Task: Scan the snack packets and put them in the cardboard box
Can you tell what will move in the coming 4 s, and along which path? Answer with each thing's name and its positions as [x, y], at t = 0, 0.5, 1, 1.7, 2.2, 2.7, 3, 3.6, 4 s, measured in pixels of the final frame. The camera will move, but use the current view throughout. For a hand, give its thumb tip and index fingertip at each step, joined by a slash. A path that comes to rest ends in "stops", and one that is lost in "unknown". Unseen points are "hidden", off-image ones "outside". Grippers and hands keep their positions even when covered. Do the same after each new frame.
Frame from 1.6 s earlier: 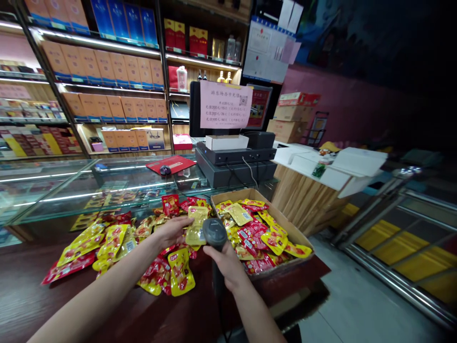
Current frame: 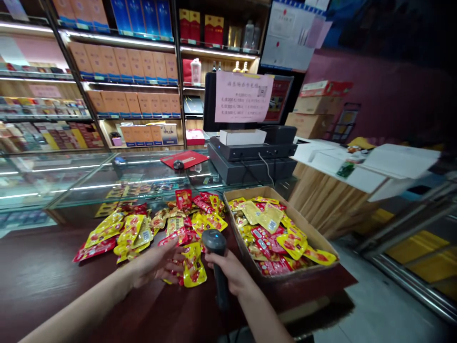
black handheld barcode scanner: [216, 253] [216, 252] [225, 247] [225, 240] [223, 239] [244, 232] [287, 218] [254, 225] [204, 235]
yellow snack packet: [193, 265] [192, 263] [202, 235] [205, 220] [203, 222] [217, 224] [251, 207] [254, 212] [256, 215]
left hand: [179, 236]/[189, 248] [190, 248]/[197, 250] [203, 239]/[203, 228] [206, 219]/[203, 214] [206, 223]/[207, 215] [214, 212]/[215, 214] [236, 182]/[250, 194] [201, 182]/[213, 193] [169, 212]/[174, 218]
right hand: [205, 256]/[207, 251] [205, 254]/[204, 248] [212, 249]/[211, 241] [211, 239]/[215, 245] [210, 239]/[213, 247] [231, 230]/[232, 224] [274, 212]/[272, 207] [243, 221]/[242, 216] [192, 236]/[195, 232]

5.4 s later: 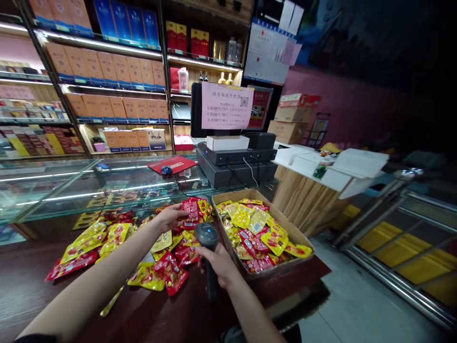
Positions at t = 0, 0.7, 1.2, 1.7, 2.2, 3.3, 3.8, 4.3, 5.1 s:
black handheld barcode scanner: [208, 247] [203, 250] [223, 232] [290, 237] [264, 234] [197, 255] [210, 243] [216, 242] [223, 240]
red snack packet: [190, 212] [193, 213] [201, 219] [253, 219] hidden [258, 244] stops
red snack packet: [172, 274] [172, 274] [172, 274] [172, 274] [172, 274] [176, 263] [187, 232] [193, 231] [200, 229]
left hand: [193, 213]/[190, 207] [196, 212]/[193, 208] [203, 215]/[199, 212] [255, 208]/[254, 209] [229, 207]/[229, 205] [173, 251]/[175, 258] [186, 227]/[183, 224] unknown
right hand: [196, 246]/[198, 251] [191, 251]/[196, 257] [213, 230]/[214, 227] [277, 230]/[275, 226] [252, 230]/[250, 225] [185, 255]/[186, 253] [197, 245]/[197, 248] [203, 241]/[206, 250] [210, 241]/[211, 241]

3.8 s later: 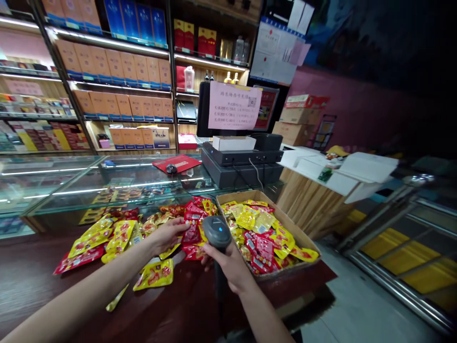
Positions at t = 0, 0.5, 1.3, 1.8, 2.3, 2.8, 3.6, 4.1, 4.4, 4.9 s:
black handheld barcode scanner: [217, 244] [223, 243] [230, 241] [256, 222] [289, 202] [230, 231] [195, 266] [225, 256] [213, 253] [207, 247]
red snack packet: [192, 232] [197, 231] [205, 229] [227, 217] [258, 208] stops
yellow snack packet: [154, 274] [154, 274] [154, 274] [154, 274] [154, 274] [154, 274] [167, 273] [191, 229] [198, 212] [199, 208]
right hand: [204, 245]/[204, 249] [211, 242]/[213, 251] [217, 242]/[217, 242] [244, 215]/[242, 214] [278, 193]/[278, 198] [221, 229]/[218, 226] [185, 262]/[185, 261] [211, 258]/[212, 258] [199, 254]/[204, 264] [193, 248]/[199, 258]

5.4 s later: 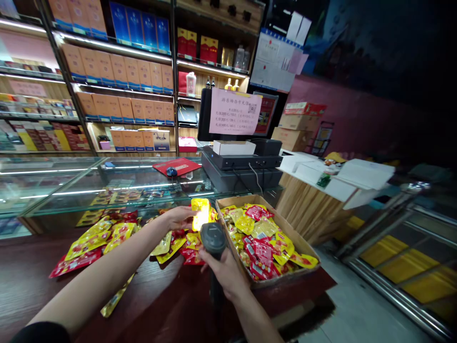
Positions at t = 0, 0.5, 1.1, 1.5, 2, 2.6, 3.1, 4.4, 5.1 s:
black handheld barcode scanner: [214, 249] [249, 228] [294, 237] [244, 233] [182, 238] [187, 256] [209, 262] [217, 256] [318, 228]
yellow snack packet: [201, 213] [225, 218] [245, 240] stops
pale gold snack packet: [161, 241] [161, 241] [161, 241] [161, 241] [161, 241] [169, 255] [190, 224] [197, 229] [263, 233]
left hand: [203, 212]/[202, 212] [215, 190]/[229, 213] [239, 192]/[249, 217] [193, 190]/[206, 212] [153, 215]/[163, 228] [170, 246]/[174, 244] [191, 220]/[191, 214] [200, 220]/[201, 220] [264, 187]/[273, 212]
right hand: [200, 250]/[202, 248] [239, 223]/[240, 221] [279, 231]/[279, 232] [233, 230]/[232, 227] [171, 236]/[173, 238] [175, 259]/[175, 254] [195, 264]/[200, 271] [204, 257]/[207, 255] [302, 224]/[298, 220]

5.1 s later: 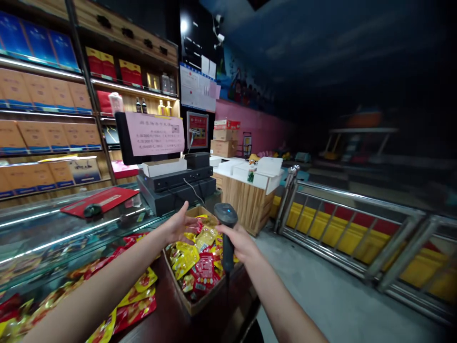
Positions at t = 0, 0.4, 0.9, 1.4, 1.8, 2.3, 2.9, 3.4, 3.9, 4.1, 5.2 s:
black handheld barcode scanner: [226, 226] [205, 239] [129, 288] [122, 310] [111, 336] [127, 309] [121, 310] [124, 308] [164, 265] [180, 237] [118, 283]
yellow snack packet: [91, 328] [91, 328] [91, 328] [91, 328] outside [104, 301] [110, 294] [111, 295] [140, 275] [161, 241] [175, 252]
left hand: [188, 202]/[201, 222] [157, 212]/[173, 231] [61, 274]/[95, 287] [68, 323]/[90, 316] [89, 338]/[101, 335] [102, 301]/[105, 288] [111, 292]/[109, 288] [112, 293]/[112, 288] [112, 246]/[141, 260] [138, 214]/[163, 230] [53, 261]/[89, 265]
right hand: [214, 228]/[215, 224] [193, 241]/[196, 236] [108, 303]/[116, 291] [104, 319]/[112, 310] outside/[95, 342] [102, 324]/[111, 330] [99, 322]/[108, 332] [102, 317]/[110, 326] [147, 272]/[151, 265] [167, 238]/[170, 235] [101, 292]/[106, 288]

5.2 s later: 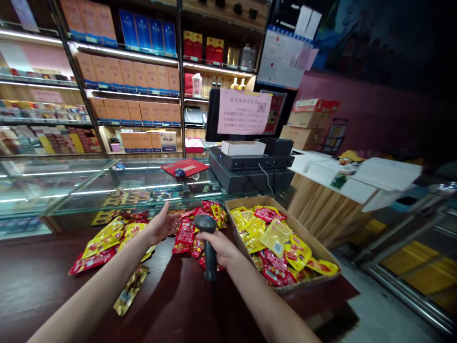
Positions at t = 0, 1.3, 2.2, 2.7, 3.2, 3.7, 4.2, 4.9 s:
black handheld barcode scanner: [207, 235] [221, 258] [220, 262] [237, 253] [279, 208] [272, 208] [219, 227] [198, 244]
red snack packet: [186, 232] [198, 250] [199, 246] [213, 249] [251, 206] [247, 208] [244, 211] [244, 211]
left hand: [169, 201]/[184, 212] [199, 243]/[193, 235] [207, 247]/[203, 241] [213, 240]/[212, 237] [251, 187]/[256, 200] [235, 186]/[237, 197] [180, 204]/[188, 213] [170, 230]/[177, 235]
right hand: [197, 236]/[199, 235] [206, 259]/[208, 257] [207, 260]/[211, 268] [225, 253]/[225, 244] [268, 203]/[263, 199] [262, 204]/[261, 205] [207, 226]/[209, 224] [186, 243]/[189, 242]

